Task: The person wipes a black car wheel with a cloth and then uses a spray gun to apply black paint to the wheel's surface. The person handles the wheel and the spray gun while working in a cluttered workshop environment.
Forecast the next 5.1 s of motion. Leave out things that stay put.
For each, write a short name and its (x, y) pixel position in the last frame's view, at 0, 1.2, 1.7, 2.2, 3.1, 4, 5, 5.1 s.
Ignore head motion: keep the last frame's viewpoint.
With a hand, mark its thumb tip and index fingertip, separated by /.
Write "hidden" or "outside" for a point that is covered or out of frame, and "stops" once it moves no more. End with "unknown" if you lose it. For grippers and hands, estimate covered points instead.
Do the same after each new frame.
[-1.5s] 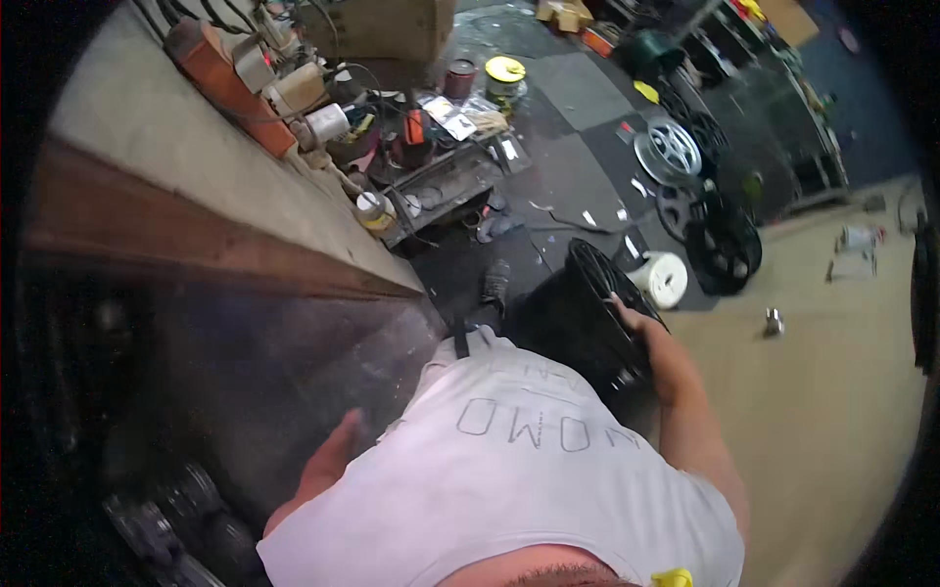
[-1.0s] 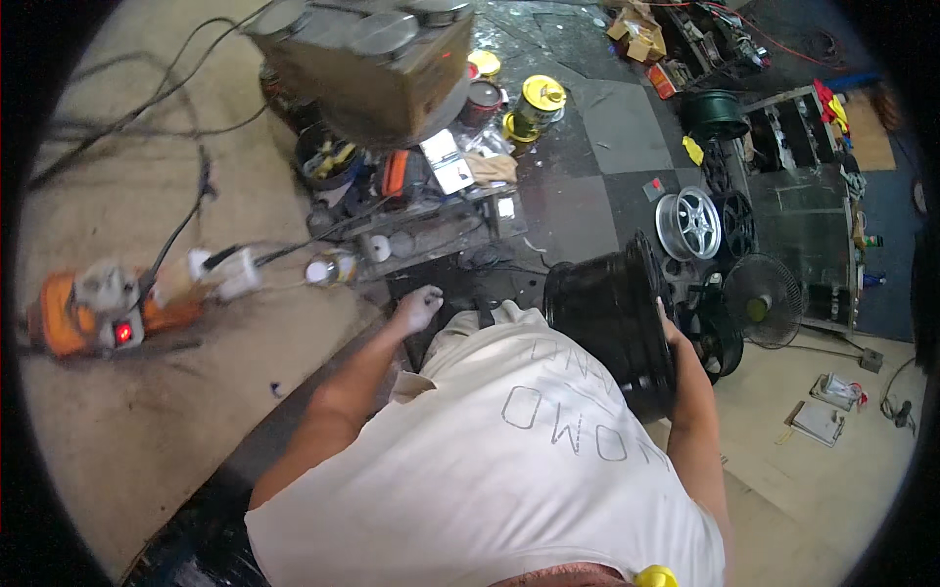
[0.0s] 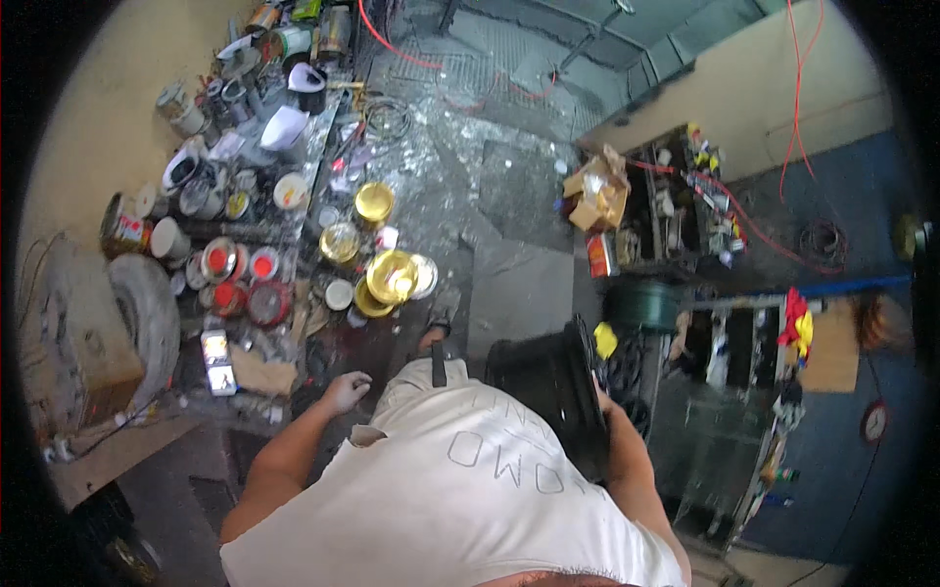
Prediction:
black car wheel: (552, 393) (600, 155) (597, 36) outside outside (667, 22) stops
left hand: (367, 386)/(368, 379) (466, 143)/(460, 145) (534, 45)/(540, 62) outside/(566, 8) (559, 9)/(568, 13) (506, 37)/(504, 40) (534, 59)/(532, 61) (521, 54)/(519, 56)
right hand: (584, 381)/(561, 400) (617, 142)/(608, 166) (599, 41)/(605, 63) outside/(622, 5) (616, 0)/(625, 5) (588, 56)/(580, 65) (676, 146)/(682, 153) (678, 145)/(684, 152)

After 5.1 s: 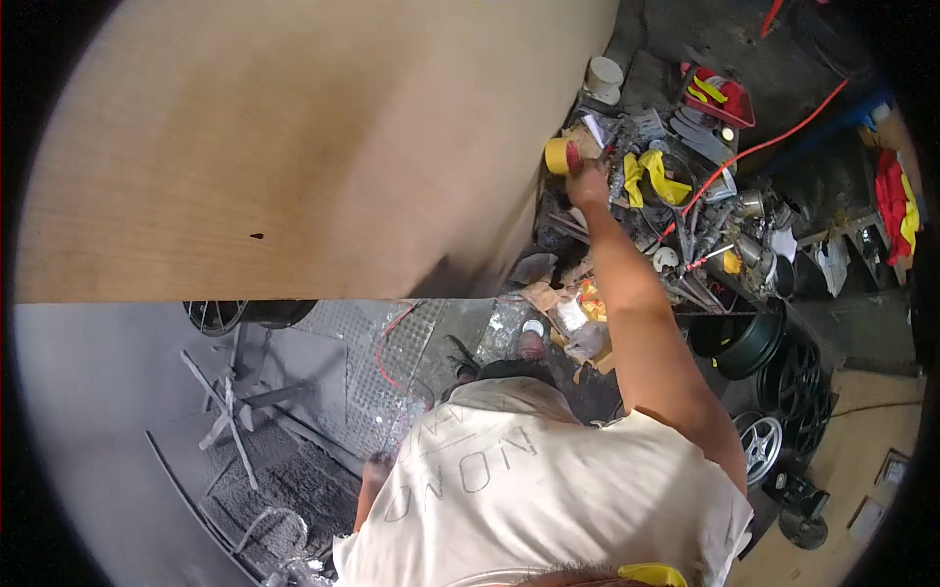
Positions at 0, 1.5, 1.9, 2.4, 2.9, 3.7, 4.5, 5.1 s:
tan cloth: hidden (556, 171) (449, 370) (443, 413) (435, 415) (423, 418) (424, 411) (426, 404)
spray gun with gray cup: (640, 131) (640, 131) (640, 131) (631, 127) (632, 120) (607, 137) (633, 136) hidden
yellow masking tape roll: (560, 156) (598, 105) stops
left hand: (396, 448)/(396, 444) (418, 441)/(417, 436) (447, 378)/(452, 369) (416, 464)/(414, 462) (414, 452)/(414, 452) (414, 435)/(415, 436) (415, 449)/(417, 453) (426, 416)/(427, 410)
right hand: (569, 169)/(584, 154) (526, 213)/(534, 208) (477, 360)/(476, 357) (602, 139)/(619, 145) (612, 142)/(622, 145) (602, 180)/(613, 162) (615, 156)/(628, 153) (524, 323)/(523, 306)

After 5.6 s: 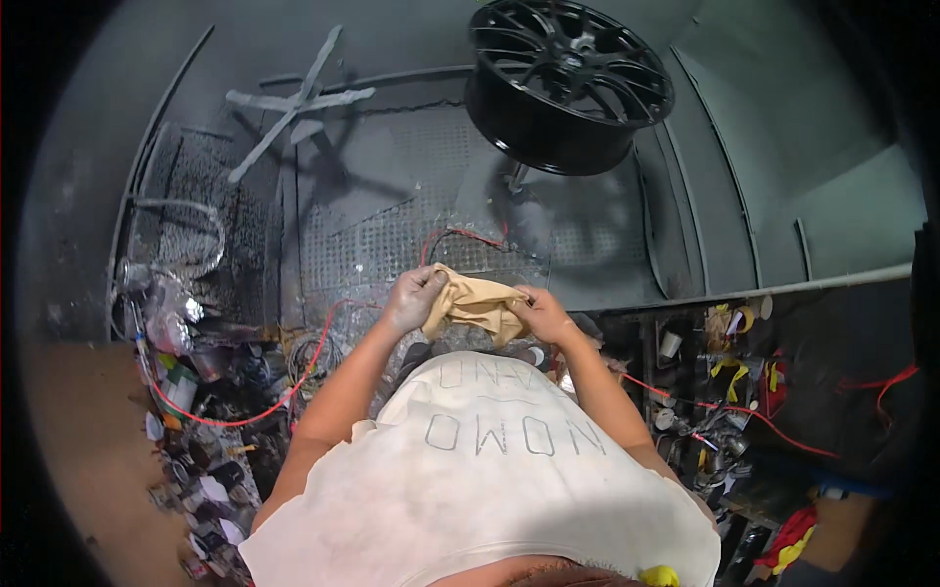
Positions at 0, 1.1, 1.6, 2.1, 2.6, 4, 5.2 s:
black car wheel: (567, 85) (567, 85) (548, 48) (538, 53) (565, 77) stops
tan cloth: (476, 304) (487, 183) (491, 139) (492, 54) (495, 149) (486, 62) (480, 160)
left hand: (446, 278)/(449, 289) (475, 175)/(484, 175) (498, 150)/(498, 152) (494, 55)/(498, 63) (493, 119)/(486, 115) (495, 61)/(502, 68) (480, 157)/(481, 164)
right hand: (509, 304)/(502, 298) (494, 163)/(488, 152) (571, 95)/(574, 77) (569, 84)/(580, 86) (648, 102)/(660, 99) (635, 253)/(644, 264) (577, 270)/(579, 276)

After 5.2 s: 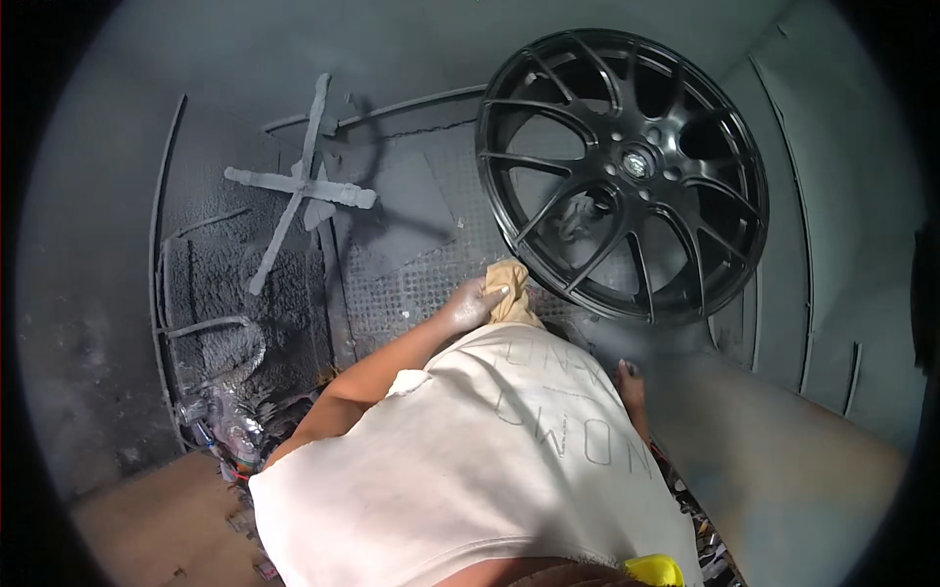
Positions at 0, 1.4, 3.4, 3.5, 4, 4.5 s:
black car wheel: (623, 176) (623, 176) (619, 161) (610, 154) (617, 158) (617, 158)
tan cloth: (508, 291) (735, 350) (708, 234) (697, 228) (631, 263) (406, 151)
left hand: (507, 292)/(511, 290) (497, 260)/(499, 259) (520, 193)/(522, 184) (530, 156)/(532, 149) (477, 207)/(464, 165) (389, 153)/(395, 127)
right hand: (616, 366)/(618, 366) (787, 374)/(785, 336) (629, 187)/(633, 187) (617, 173)/(623, 178) (493, 226)/(493, 200) (642, 227)/(646, 203)

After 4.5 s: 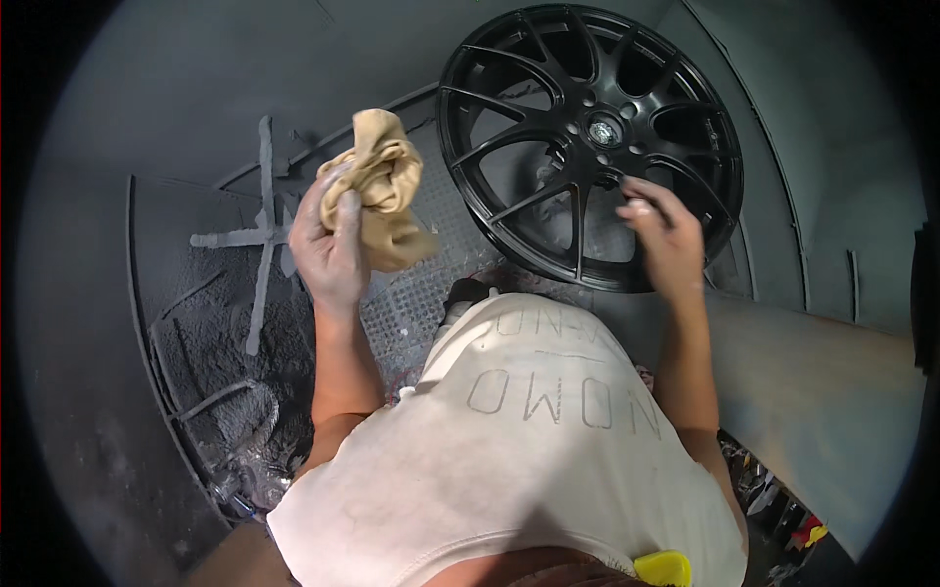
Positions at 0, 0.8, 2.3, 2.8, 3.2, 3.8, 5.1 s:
black car wheel: (590, 147) (608, 158) (605, 148) (599, 149) (594, 145) (593, 148) (603, 168)
tan cloth: (379, 188) (497, 204) (504, 153) (464, 181) (437, 203) (458, 192) (483, 185)
left hand: (362, 195)/(361, 166) (488, 229)/(491, 221) (529, 154)/(539, 151) (568, 193)/(567, 188) (485, 146)/(479, 134) (455, 189)/(468, 173) (450, 188)/(478, 176)
right hand: (626, 210)/(624, 183) (642, 230)/(651, 216) (671, 212)/(678, 201) (672, 212)/(678, 203) (674, 211)/(678, 204) (698, 195)/(701, 181) (678, 242)/(682, 236)

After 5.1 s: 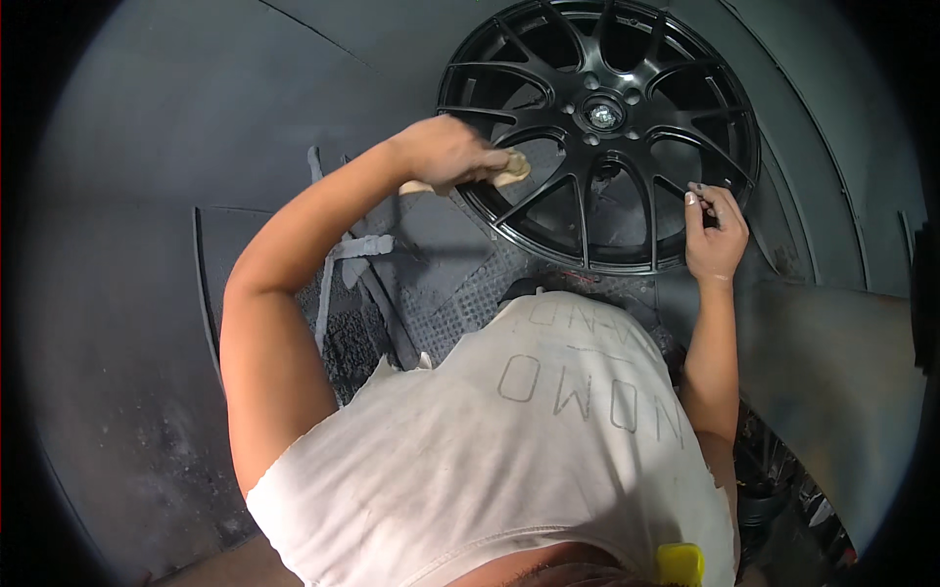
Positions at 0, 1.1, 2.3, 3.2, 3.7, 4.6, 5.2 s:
black car wheel: (599, 132) (592, 132) (570, 139) (581, 136) (579, 138) (573, 133) (570, 135)
tan cloth: (499, 170) (487, 199) (447, 220) (418, 234) (469, 208) (493, 184) (509, 166)
left hand: (470, 177)/(493, 163) (491, 199)/(496, 174) (441, 223)/(455, 204) (441, 188)/(453, 160) (464, 219)/(465, 200) (495, 202)/(503, 171) (477, 190)/(509, 162)
right hand: (695, 194)/(698, 188) (739, 170)/(739, 162) (742, 155)/(742, 151) (697, 169)/(702, 167) (733, 171)/(733, 168) (723, 180)/(722, 176) (694, 198)/(698, 196)

